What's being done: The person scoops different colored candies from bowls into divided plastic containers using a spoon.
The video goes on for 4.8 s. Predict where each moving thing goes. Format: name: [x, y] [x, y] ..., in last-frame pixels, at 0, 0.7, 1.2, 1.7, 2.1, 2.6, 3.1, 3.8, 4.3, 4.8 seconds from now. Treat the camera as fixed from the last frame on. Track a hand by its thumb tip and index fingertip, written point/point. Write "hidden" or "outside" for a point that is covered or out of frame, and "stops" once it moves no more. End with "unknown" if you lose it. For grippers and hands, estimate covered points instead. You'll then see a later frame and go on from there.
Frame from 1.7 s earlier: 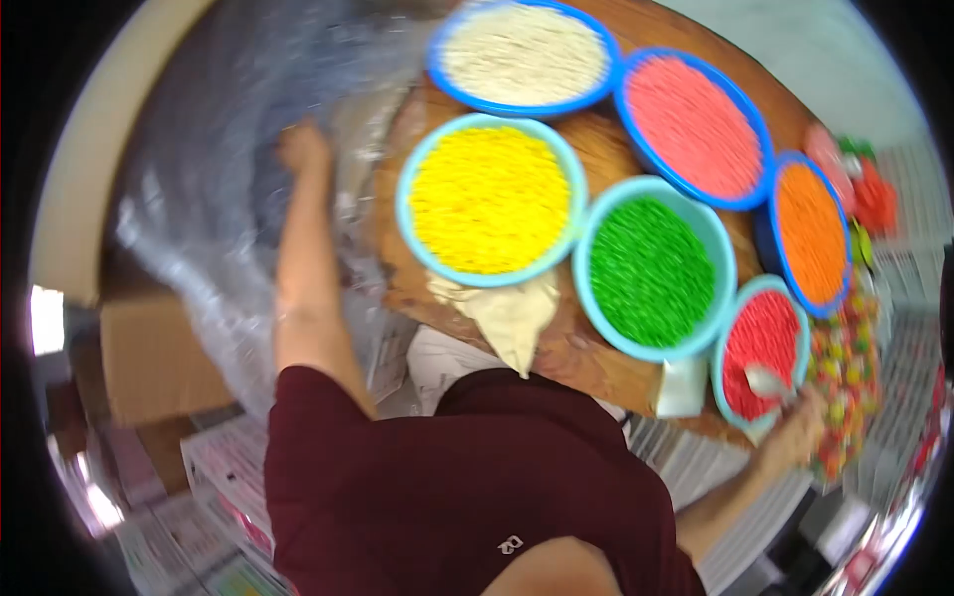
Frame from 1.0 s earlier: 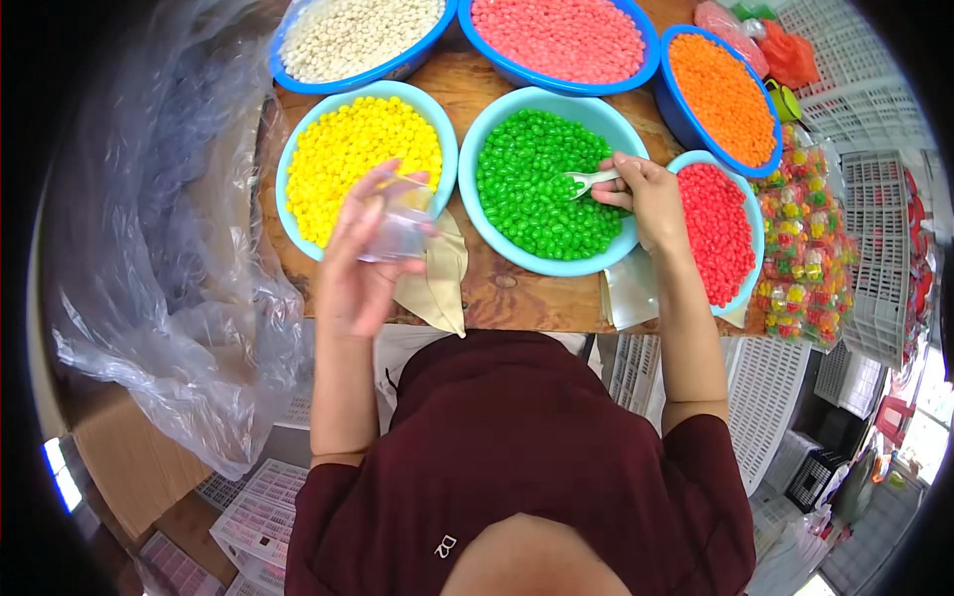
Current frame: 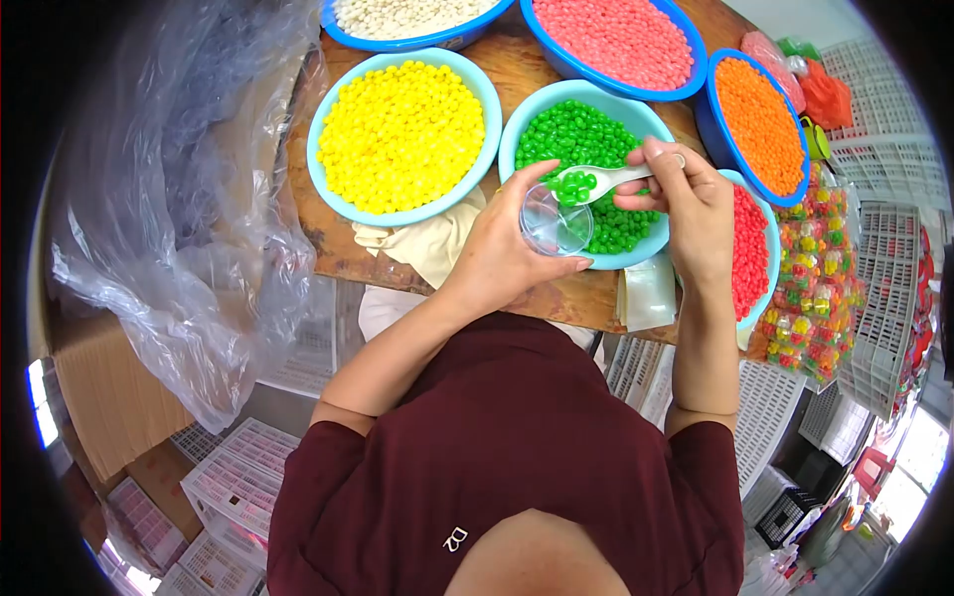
white plastic spoon: [604, 179] [468, 115] [431, 124] [381, 143] [304, 162] [430, 8] outside [359, 99] [612, 14] [606, 41]
clear divided plastic container: [556, 221] [464, 253] [368, 240] [380, 213] [379, 206] [365, 181] [360, 158] [391, 145] [418, 148] [463, 150]
left hand: [583, 266]/[553, 168] [502, 294]/[468, 213] [392, 270]/[361, 194] [419, 234]/[360, 182] [422, 223]/[360, 168] [389, 216]/[357, 144] [398, 178]/[353, 125] [427, 159]/[364, 109] [467, 174]/[420, 113] [509, 186]/[468, 111]
right hand: [653, 144]/[631, 154] [478, 83]/[479, 91] [455, 80]/[449, 99] [384, 87]/[390, 111] [318, 162]/[311, 150] outside outside [357, 67]/[370, 69] outside/[623, 1] [641, 25]/[630, 32]

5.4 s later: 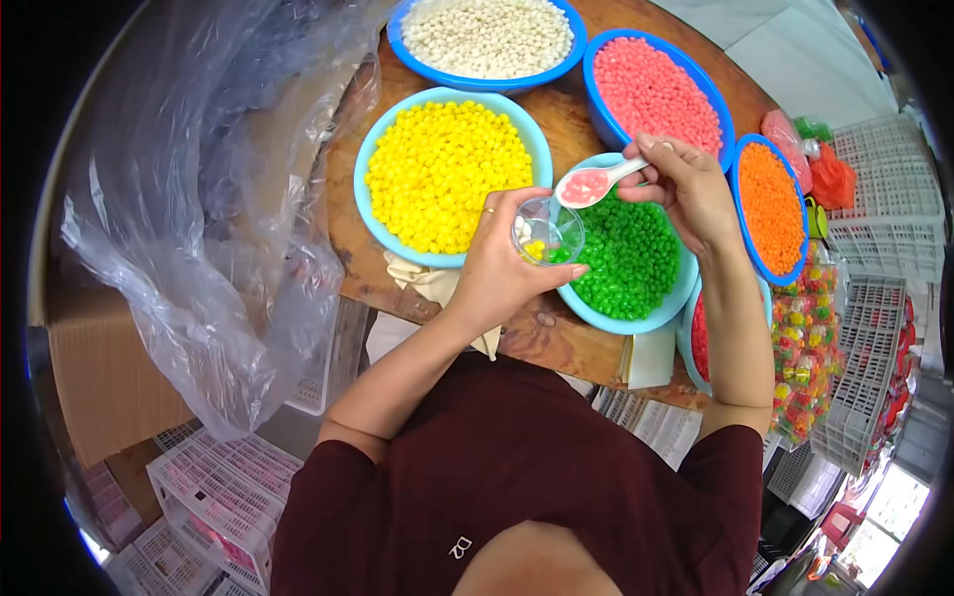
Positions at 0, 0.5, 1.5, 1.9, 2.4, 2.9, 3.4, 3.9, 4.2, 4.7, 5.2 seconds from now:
white plastic spoon: [605, 177] [617, 233] [738, 334] [731, 332] [712, 326] [751, 331] [770, 246] [750, 218] [749, 211] [750, 204] [754, 203]
clear divided plastic container: [547, 232] [572, 267] [680, 344] [673, 336] [663, 333] [673, 326] [685, 322] [682, 307] [675, 304] [668, 301] [676, 292]
left hand: [575, 267]/[545, 192] [602, 310]/[578, 228] [684, 389]/[697, 314] [676, 376]/[689, 308] [670, 370]/[684, 300] [687, 373]/[691, 303] [694, 369]/[704, 298] [684, 348]/[699, 275] [682, 348]/[690, 282] [677, 340]/[683, 274] [685, 338]/[689, 260]
right hand: [646, 135]/[626, 153] [624, 256]/[626, 246] [768, 337]/[755, 335] [769, 333]/[755, 329] [746, 312]/[730, 315] [781, 336]/[769, 330] [793, 240]/[784, 241] [775, 218]/[764, 218] [775, 213]/[763, 211] stops

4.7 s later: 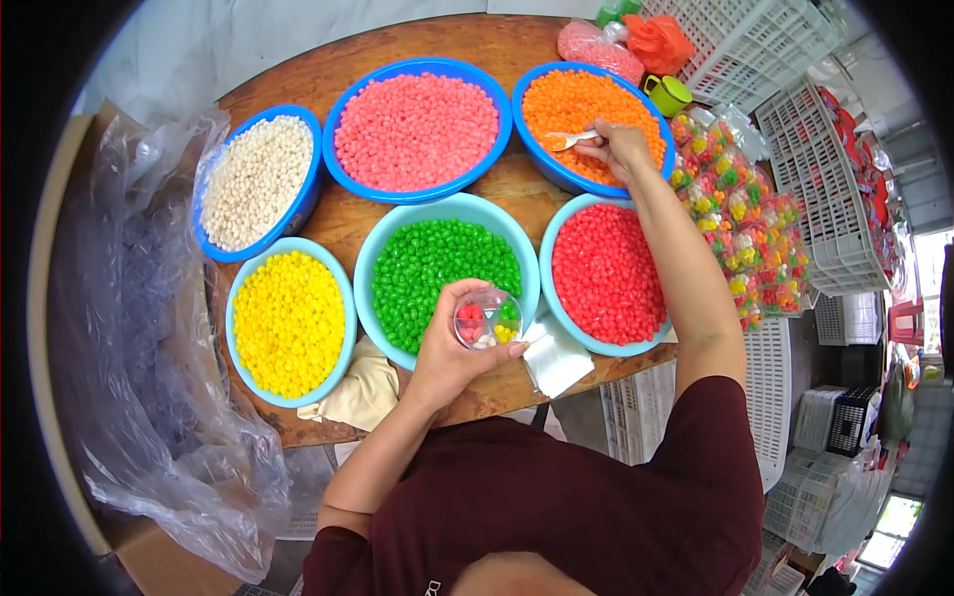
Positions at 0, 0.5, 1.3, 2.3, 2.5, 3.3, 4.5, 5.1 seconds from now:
white plastic spoon: [571, 139] [573, 134] [459, 289] hidden hidden hidden hidden hidden
clear divided plastic container: [487, 320] [481, 312] [467, 319] [763, 347] [766, 323] stops
left hand: [518, 351]/[487, 285] [514, 350]/[477, 271] [500, 346]/[445, 285] [665, 518]/[721, 476] outside outside/[720, 595] [195, 250]/[186, 249] [365, 340]/[353, 299]
right hand: [595, 119]/[586, 127] [603, 120]/[592, 127] [468, 268]/[472, 259] [739, 353]/[781, 334] [752, 320]/[782, 318] [715, 349]/[729, 345] [616, 375]/[610, 366] [503, 395]/[515, 361]

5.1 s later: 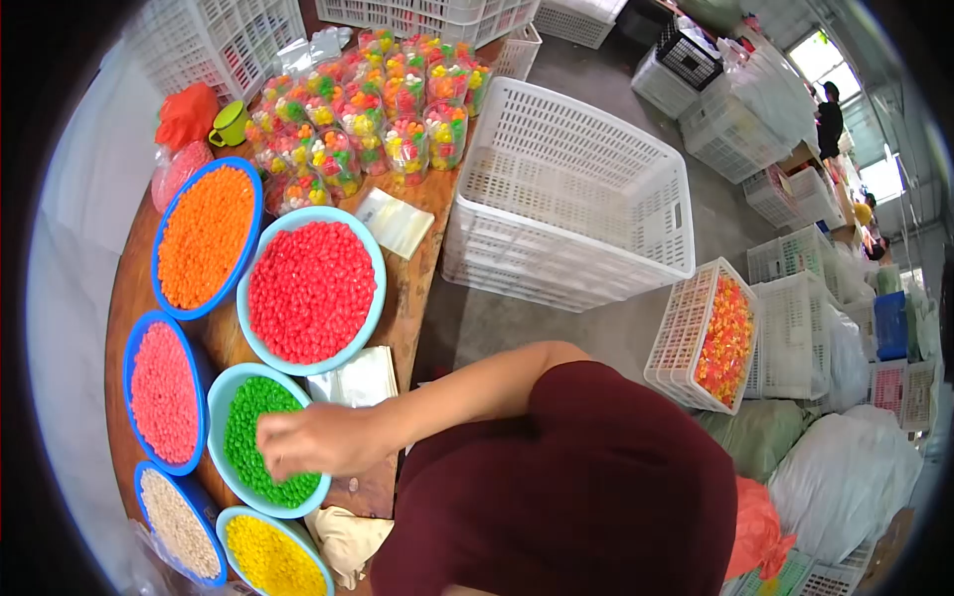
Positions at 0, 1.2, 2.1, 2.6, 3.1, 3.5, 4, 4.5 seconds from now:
white plastic spoon: hidden [278, 540] [243, 430] [251, 424] [243, 466] [245, 529] [226, 504] [257, 551]
clear divided plastic container: hidden [314, 570] [307, 558] [304, 557] [286, 516] [283, 507] [290, 531] [327, 591]
left hand: [258, 539]/[237, 527] [326, 560]/[283, 534] [327, 555]/[283, 545] [324, 550]/[280, 546] [308, 508]/[261, 510] [301, 499]/[259, 503] [314, 526]/[262, 521] [338, 581]/[304, 583]
right hand: [295, 495]/[280, 469] [259, 570]/[141, 458] [213, 429]/[224, 419] [223, 400]/[239, 409] [209, 441]/[227, 450] [228, 526]/[233, 516] [191, 486]/[208, 491] [240, 552]/[245, 545]

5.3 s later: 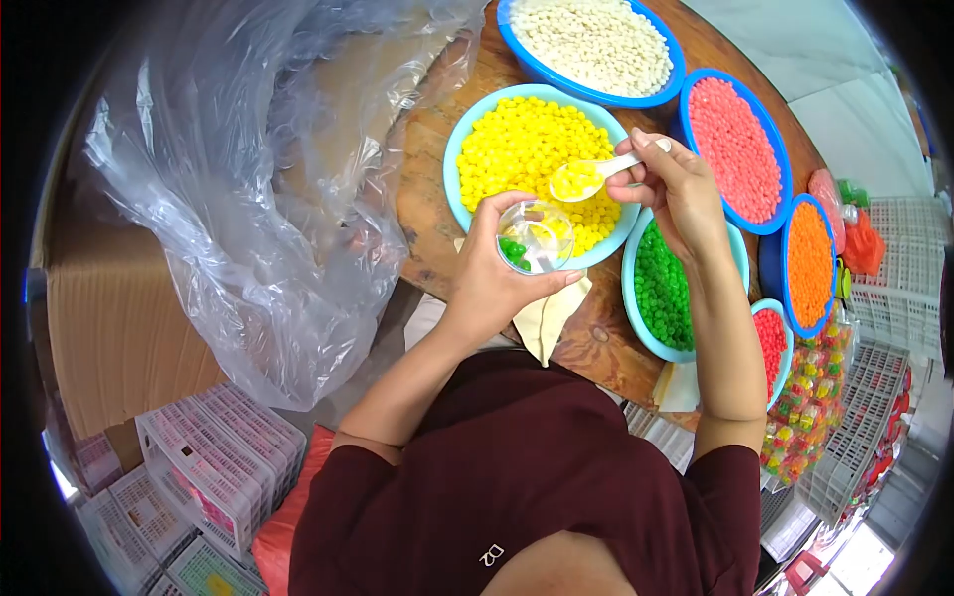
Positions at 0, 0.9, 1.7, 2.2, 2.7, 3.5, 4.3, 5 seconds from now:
white plastic spoon: [599, 170] [555, 182] [577, 59] [601, 57] [574, 118] [615, 139] [670, 225] [708, 304]
clear divided plastic container: [535, 237] [551, 220] [549, 190] [549, 154] [558, 165] [581, 181] [595, 242] [628, 304]
left hand: [568, 277]/[525, 198] [592, 250]/[545, 173] [578, 234]/[552, 152] [582, 191]/[545, 118] [594, 192]/[546, 124] [609, 217]/[574, 134] [625, 293]/[612, 199] [638, 350]/[646, 269]
right hand: [640, 135]/[619, 148] [572, 180]/[576, 169] [601, 40]/[590, 50] [636, 40]/[621, 48] [598, 81]/[586, 100] [660, 107]/[638, 120] [710, 235]/[712, 234] [727, 319]/[737, 303]

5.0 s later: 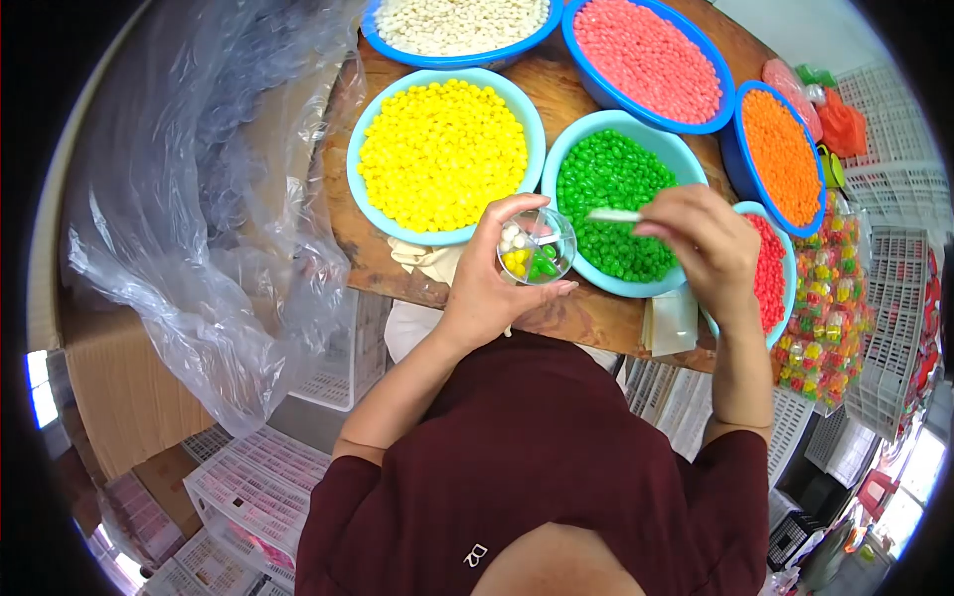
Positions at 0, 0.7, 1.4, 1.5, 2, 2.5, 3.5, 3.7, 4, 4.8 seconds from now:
white plastic spoon: [619, 216] [570, 271] [649, 232] [644, 237] [605, 243] [612, 261] [706, 179] [684, 85] [642, 74] [647, 98]
clear divided plastic container: [535, 246] [551, 271] [559, 233] [569, 230] [581, 246] [588, 258] [582, 186] [588, 181] [583, 169] [584, 163]
left hand: [568, 292]/[541, 203] [571, 310]/[562, 233] [594, 283]/[567, 193] [605, 278]/[577, 188] [603, 281]/[597, 204] [604, 295]/[603, 215] [620, 228]/[585, 148] [620, 224]/[593, 144] [613, 211]/[588, 129] [610, 197]/[576, 126]
right hand: [652, 227]/[653, 203] [590, 272]/[589, 257] [669, 234]/[663, 222] [668, 248]/[665, 238] [635, 266]/[632, 256] [624, 265]/[629, 249] [704, 146]/[711, 149] [694, 73]/[694, 78] [650, 61]/[644, 68] [672, 80]/[659, 87]

